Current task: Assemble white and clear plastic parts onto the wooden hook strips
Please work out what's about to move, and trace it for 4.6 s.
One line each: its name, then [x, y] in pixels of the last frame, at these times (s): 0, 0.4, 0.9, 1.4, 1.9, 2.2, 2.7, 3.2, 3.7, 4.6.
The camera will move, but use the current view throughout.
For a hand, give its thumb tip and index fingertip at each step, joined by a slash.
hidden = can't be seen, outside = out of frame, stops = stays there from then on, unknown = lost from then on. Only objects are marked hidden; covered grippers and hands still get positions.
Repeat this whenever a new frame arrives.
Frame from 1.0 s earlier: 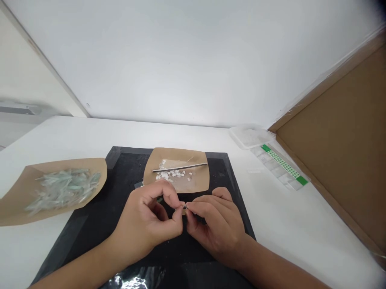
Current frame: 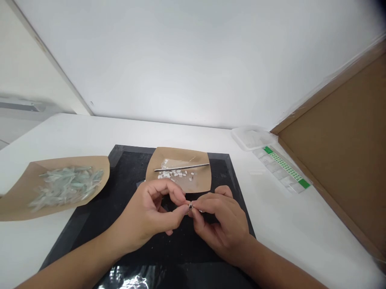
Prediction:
left hand: [189, 208]/[181, 205] [188, 212]/[184, 209] [188, 213]/[195, 213] [188, 206]/[196, 208] [185, 205]/[195, 203] [185, 204]/[194, 205] [183, 204]/[193, 206] [181, 207]/[187, 212] [184, 210]/[184, 214] [183, 212]/[187, 215]
right hand: [195, 206]/[196, 210] [196, 208]/[191, 208] [203, 207]/[195, 213] [204, 202]/[195, 207] [201, 201]/[196, 205] [200, 202]/[196, 206] [198, 201]/[197, 210] [195, 204]/[194, 210] [193, 207]/[192, 211] [193, 211]/[193, 214]

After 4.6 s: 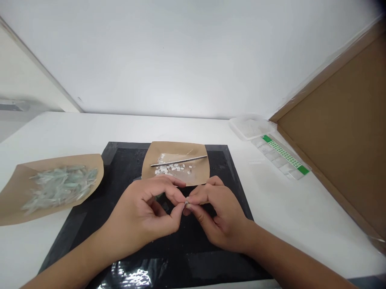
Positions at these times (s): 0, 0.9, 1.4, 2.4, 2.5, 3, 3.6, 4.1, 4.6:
tiny white plastic and metal part: [186, 203] [183, 207] [185, 206] [192, 212] [193, 212] [194, 208] [191, 205] stops
left hand: [180, 206]/[184, 209] [181, 210]/[180, 215] [184, 208]/[184, 211] [189, 215]/[191, 213] [190, 214]/[191, 214] [186, 209]/[195, 209] [183, 208]/[192, 206] stops
right hand: [191, 205]/[190, 207] [186, 210]/[187, 213] [188, 211]/[190, 214] [195, 213]/[195, 221] [195, 214]/[195, 222] [195, 209]/[196, 218] [196, 205]/[194, 219] [196, 202]/[192, 216] [196, 203]/[194, 215]

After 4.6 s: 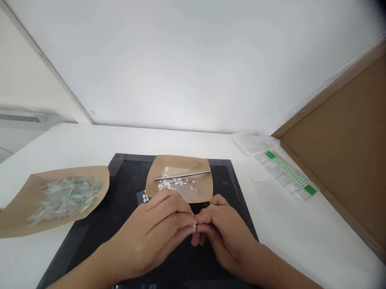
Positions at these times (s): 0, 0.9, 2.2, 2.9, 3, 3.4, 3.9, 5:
tiny white plastic and metal part: [195, 226] [195, 224] [198, 229] [196, 232] [198, 233] [196, 234] [197, 239] [190, 227]
left hand: [188, 226]/[197, 228] [187, 223]/[198, 224] [187, 228]/[199, 226] [188, 231]/[198, 234] [190, 232]/[199, 235] [188, 232]/[197, 235] [190, 236]/[198, 240] [181, 222]/[190, 227]
right hand: [199, 224]/[197, 238] [196, 226]/[198, 228] [197, 228]/[198, 226] [197, 231]/[200, 231] [197, 232]/[200, 232] [199, 232]/[199, 234] [203, 236]/[199, 237] [204, 223]/[200, 220]

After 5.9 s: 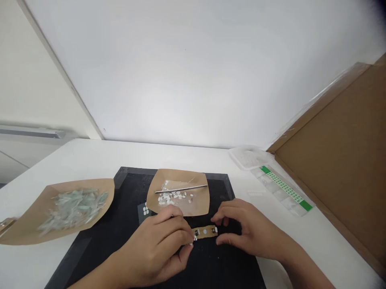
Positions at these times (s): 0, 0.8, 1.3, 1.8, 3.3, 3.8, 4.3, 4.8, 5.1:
tiny white plastic and metal part: [195, 238] [207, 243] hidden hidden [200, 239] [199, 236] [198, 234] stops
left hand: [187, 241]/[196, 243] [201, 241]/[208, 243] [206, 233]/[204, 233] [208, 233]/[200, 231] [193, 238]/[204, 236] [189, 246]/[197, 246] [188, 243]/[195, 246] [190, 232]/[203, 230] [188, 230]/[199, 231]
right hand: [217, 243]/[216, 225] [221, 205]/[212, 204] [216, 211]/[206, 205] [214, 214]/[206, 211] [196, 250]/[203, 243] [191, 260]/[199, 249] [197, 243]/[194, 243] [204, 232]/[199, 233] [205, 232]/[198, 232]

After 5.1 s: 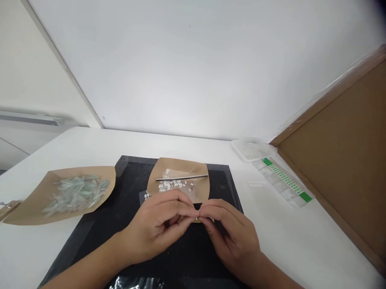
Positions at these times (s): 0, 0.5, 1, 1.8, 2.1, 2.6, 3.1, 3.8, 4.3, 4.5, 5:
tiny white plastic and metal part: [197, 218] [197, 216] [196, 216] [194, 217] [193, 217] [194, 218] [194, 217] [193, 219] [191, 223] stops
left hand: [189, 216]/[201, 217] [190, 214]/[199, 214] [190, 215]/[195, 216] [190, 215]/[194, 221] [188, 218]/[191, 225] [188, 221]/[192, 224] [189, 218]/[194, 222] [187, 220]/[194, 226] [185, 221]/[186, 231] [185, 224]/[186, 234] [187, 228]/[186, 233]
right hand: [206, 218]/[200, 218] [204, 217]/[199, 217] [200, 220]/[198, 223] [196, 220]/[195, 224] [194, 221]/[195, 226] [191, 230]/[196, 228] [194, 219]/[195, 224] [193, 224]/[195, 226] [190, 228]/[195, 230] [190, 230]/[193, 232] [193, 224]/[192, 229]

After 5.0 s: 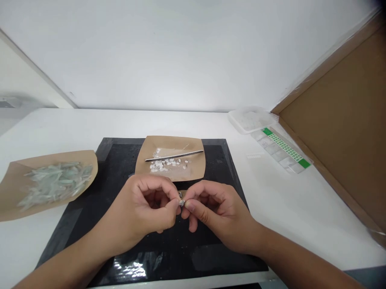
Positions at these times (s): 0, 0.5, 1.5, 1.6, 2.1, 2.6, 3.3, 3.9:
tiny white plastic and metal part: [182, 203] [189, 195] [187, 195] [186, 196] [182, 199] [182, 202] [201, 188] [223, 172]
left hand: [180, 207]/[179, 212] [185, 206]/[186, 206] [186, 198]/[185, 204] [186, 197]/[185, 205] [180, 200]/[175, 207] [179, 203]/[175, 208] [167, 176]/[167, 179] [157, 163]/[164, 157]
right hand: [185, 204]/[185, 208] [190, 198]/[186, 200] [190, 200]/[186, 200] [189, 200]/[185, 200] [188, 204]/[181, 202] [189, 201]/[183, 203] [199, 189]/[195, 191] [217, 169]/[220, 171]

